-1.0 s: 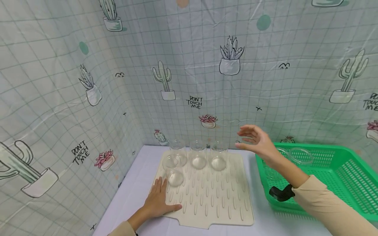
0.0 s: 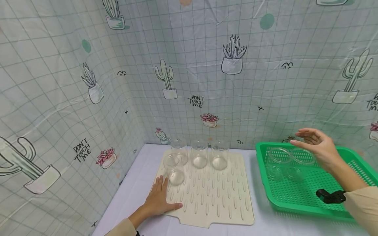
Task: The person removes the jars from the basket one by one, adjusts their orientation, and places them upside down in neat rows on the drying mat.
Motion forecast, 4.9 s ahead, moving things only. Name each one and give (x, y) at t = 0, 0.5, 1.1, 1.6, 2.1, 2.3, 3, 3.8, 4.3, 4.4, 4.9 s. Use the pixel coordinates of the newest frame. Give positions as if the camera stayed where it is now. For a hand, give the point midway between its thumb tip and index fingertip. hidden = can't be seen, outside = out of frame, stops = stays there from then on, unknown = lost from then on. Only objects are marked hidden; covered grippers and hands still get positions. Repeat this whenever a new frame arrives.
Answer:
clear plastic jar: (299, 165) (299, 165) (299, 165) (298, 164) (300, 164) (304, 162) (322, 153) (320, 150) (312, 150) (309, 150) (292, 150)
right hand: (295, 137) (306, 142) (305, 154) (300, 156) (299, 157) (302, 155) (317, 145) (315, 142) (306, 143) (303, 144) (284, 148)

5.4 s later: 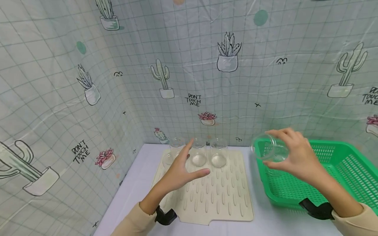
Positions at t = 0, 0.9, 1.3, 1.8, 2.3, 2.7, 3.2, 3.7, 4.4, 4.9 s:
clear plastic jar: (272, 149) (252, 160) (249, 164) (246, 164) (244, 160) (245, 159) (243, 160) (244, 158) (234, 155) (222, 156)
left hand: (202, 152) (244, 155) (246, 160) (239, 159) (233, 157) (232, 156) (230, 157) (225, 155) (188, 148) (170, 157)
right hand: (265, 149) (248, 159) (245, 163) (243, 164) (261, 155) (258, 157) (255, 156) (256, 153) (245, 144) (229, 145)

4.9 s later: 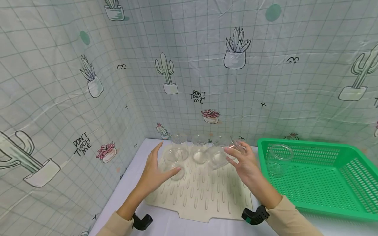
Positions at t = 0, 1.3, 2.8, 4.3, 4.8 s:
clear plastic jar: (225, 155) (199, 165) (196, 167) stops
left hand: (172, 154) (170, 182) unknown
right hand: (233, 144) (198, 156) (195, 158) (275, 126) (285, 136)

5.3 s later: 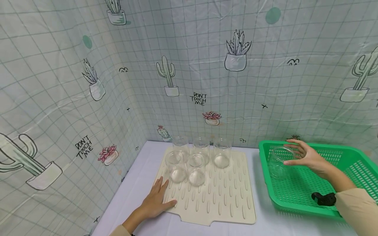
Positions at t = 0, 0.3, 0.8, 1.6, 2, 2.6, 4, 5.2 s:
clear plastic jar: (281, 163) (280, 163) (281, 163) (283, 162) (290, 158) (301, 153) (275, 149) (257, 150)
right hand: (286, 150) (285, 155) (281, 158) (283, 156) (290, 152) (299, 146) (271, 146) (252, 147)

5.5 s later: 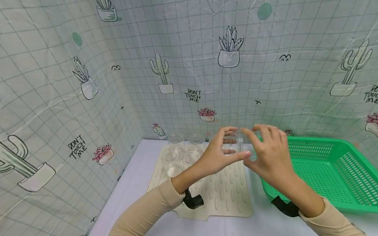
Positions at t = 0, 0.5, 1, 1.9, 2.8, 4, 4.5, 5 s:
clear plastic jar: (250, 146) (249, 145) (252, 143) (255, 144) (252, 144) (246, 148) (235, 151) (229, 155)
left hand: (243, 140) (240, 139) (235, 136) (237, 139) (234, 139) (186, 142) (169, 150) (164, 166)
right hand: (245, 144) (243, 145) (267, 138) (267, 143) (263, 140) (254, 137) (243, 141) (230, 147)

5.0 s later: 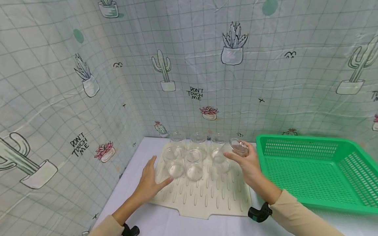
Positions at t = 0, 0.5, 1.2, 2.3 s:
clear plastic jar: (231, 155) (225, 161) (221, 166) (221, 166)
left hand: (166, 165) (171, 177) (174, 182) unknown
right hand: (233, 146) (226, 151) (220, 158) (218, 160)

